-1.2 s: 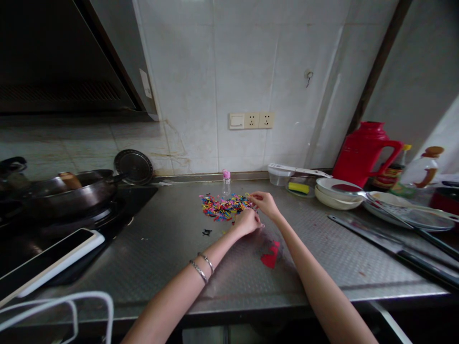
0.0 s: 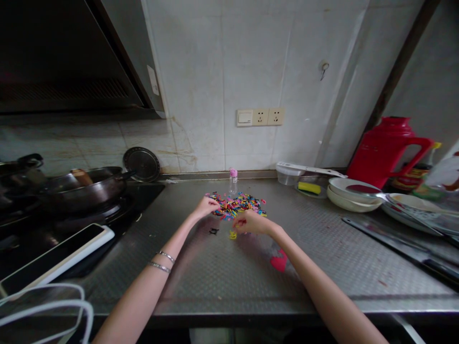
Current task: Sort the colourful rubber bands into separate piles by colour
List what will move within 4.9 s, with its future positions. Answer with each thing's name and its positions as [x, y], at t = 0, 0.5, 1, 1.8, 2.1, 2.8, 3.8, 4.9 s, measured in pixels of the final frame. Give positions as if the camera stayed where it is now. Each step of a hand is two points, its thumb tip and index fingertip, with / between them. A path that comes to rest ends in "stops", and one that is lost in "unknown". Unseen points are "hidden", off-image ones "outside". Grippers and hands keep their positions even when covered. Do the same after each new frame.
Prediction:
yellow rubber band: [233, 226] [226, 234] stops
red rubber band: hidden [220, 212] [221, 212] [259, 232] [262, 234] [262, 234] [262, 234] hidden
left hand: [220, 207]/[221, 208] [221, 216]/[221, 216] [221, 217]/[221, 219] [261, 234]/[261, 234] [253, 221]/[251, 220] [226, 213]/[227, 214] [242, 222]/[243, 223] [231, 220]/[231, 221]
right hand: [239, 230]/[234, 231] [240, 222]/[236, 224] [250, 209]/[247, 210] [264, 213]/[262, 215] [266, 217]/[262, 219] [258, 220]/[257, 221] [262, 214]/[258, 215] [243, 218]/[239, 220]

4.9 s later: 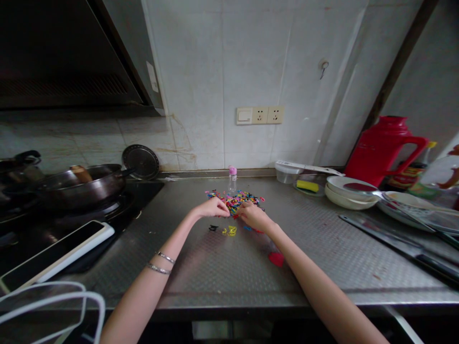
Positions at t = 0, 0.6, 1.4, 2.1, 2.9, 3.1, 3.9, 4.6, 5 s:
left hand: [230, 217]/[230, 219] [225, 207]/[225, 209] [211, 211]/[213, 211] [215, 213]/[214, 212] [211, 205]/[211, 208] [212, 204]/[212, 206] [229, 226]/[229, 226] [226, 209]/[226, 211] [220, 205]/[220, 207]
right hand: [242, 215]/[238, 217] [239, 215]/[236, 217] [262, 220]/[260, 224] [263, 218]/[261, 221] [262, 211]/[260, 214] [261, 211]/[259, 213] [253, 217]/[252, 215] [255, 207]/[253, 208] [250, 224]/[250, 225]

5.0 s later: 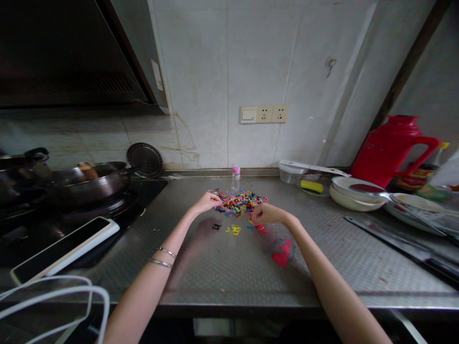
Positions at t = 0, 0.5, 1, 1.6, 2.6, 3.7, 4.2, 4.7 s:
yellow rubber band: [250, 218] [245, 218] [236, 227] [236, 230] hidden hidden hidden hidden
blue rubber band: hidden hidden hidden [225, 211] [243, 216] [249, 226] stops
left hand: [223, 204]/[223, 206] [221, 202]/[220, 205] [219, 209]/[220, 209] [224, 213]/[226, 215] [242, 219]/[243, 220] [246, 227]/[248, 227] [241, 208]/[242, 211] [223, 205]/[225, 206]
right hand: [254, 223]/[254, 225] [248, 221]/[248, 225] [239, 224]/[236, 226] [248, 212]/[245, 215] [262, 209]/[258, 209] [255, 217]/[250, 216] [253, 214]/[250, 216] [263, 218]/[259, 222]

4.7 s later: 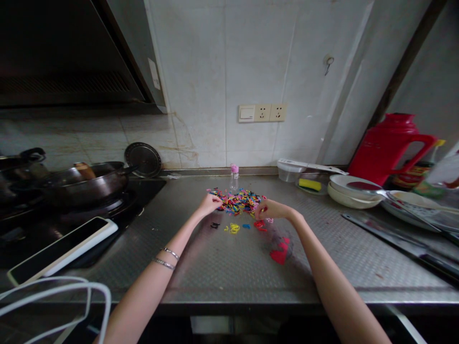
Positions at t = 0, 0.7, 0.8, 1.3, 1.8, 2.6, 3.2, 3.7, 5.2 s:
yellow rubber band: [260, 211] [250, 215] [249, 213] [233, 223] [235, 228] hidden hidden hidden hidden
pink rubber band: hidden hidden hidden hidden hidden hidden [245, 207] [271, 215] [270, 219]
left hand: [222, 204]/[223, 205] [221, 204]/[223, 205] [222, 206]/[223, 207] [228, 214]/[229, 213] [231, 215]/[231, 215] [229, 203]/[229, 205] [239, 206]/[239, 207] [217, 203]/[218, 203] [214, 206]/[213, 207]
right hand: [261, 217]/[258, 221] [257, 215]/[250, 216] [256, 213]/[248, 214] [239, 222]/[232, 223] [246, 205]/[243, 204] [248, 205]/[244, 204] [249, 207]/[246, 208] [274, 216]/[270, 216] [269, 206]/[266, 207]

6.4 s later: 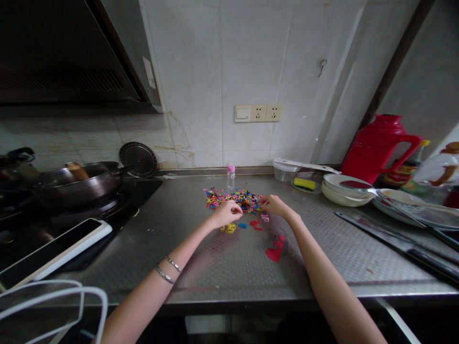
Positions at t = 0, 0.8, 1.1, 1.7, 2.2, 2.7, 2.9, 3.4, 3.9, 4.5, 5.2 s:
blue rubber band: hidden hidden [259, 199] [243, 218] [245, 226] [245, 226] hidden hidden hidden hidden hidden
blue rubber band: hidden hidden hidden hidden hidden [207, 197] [233, 204] [247, 218] [244, 222] [249, 224] [247, 225]
left hand: [242, 215]/[243, 216] [223, 200]/[223, 201] [217, 200]/[218, 201] [209, 205]/[210, 204] [205, 206]/[206, 207] [207, 199]/[209, 201] [233, 206]/[234, 208] [248, 221]/[248, 219] [244, 222]/[244, 222] [246, 226]/[251, 223] [248, 228]/[250, 224]
right hand: [262, 207]/[258, 204] [259, 202]/[260, 202] [258, 200]/[260, 202] [246, 217]/[242, 217] [245, 212]/[242, 213] [252, 204]/[248, 204] [258, 202]/[255, 200] [263, 211]/[259, 210] [268, 220]/[266, 220] [259, 222]/[252, 222] [259, 222]/[255, 224]

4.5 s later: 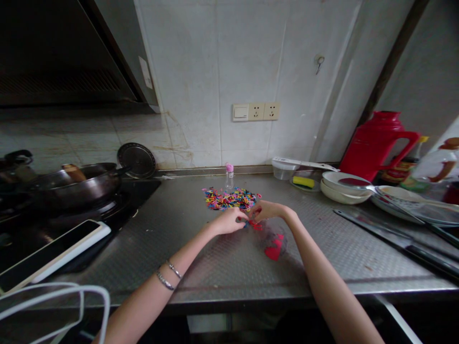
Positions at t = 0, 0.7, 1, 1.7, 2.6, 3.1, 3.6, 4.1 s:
black rubber band: hidden hidden hidden hidden [259, 199] [217, 209] [212, 224] [212, 224]
left hand: [244, 225]/[250, 222] [246, 227]/[249, 223] [244, 224]/[244, 224] [223, 203]/[225, 206] [211, 199]/[214, 201] [209, 201]/[211, 202] [211, 207]/[213, 207] [210, 208]/[212, 206]
right hand: [257, 221]/[251, 221] [258, 221]/[254, 223] [258, 221]/[255, 224] [261, 205]/[257, 200] [265, 204]/[258, 200] [222, 212]/[214, 208] [233, 201]/[228, 199] [250, 193]/[246, 191]

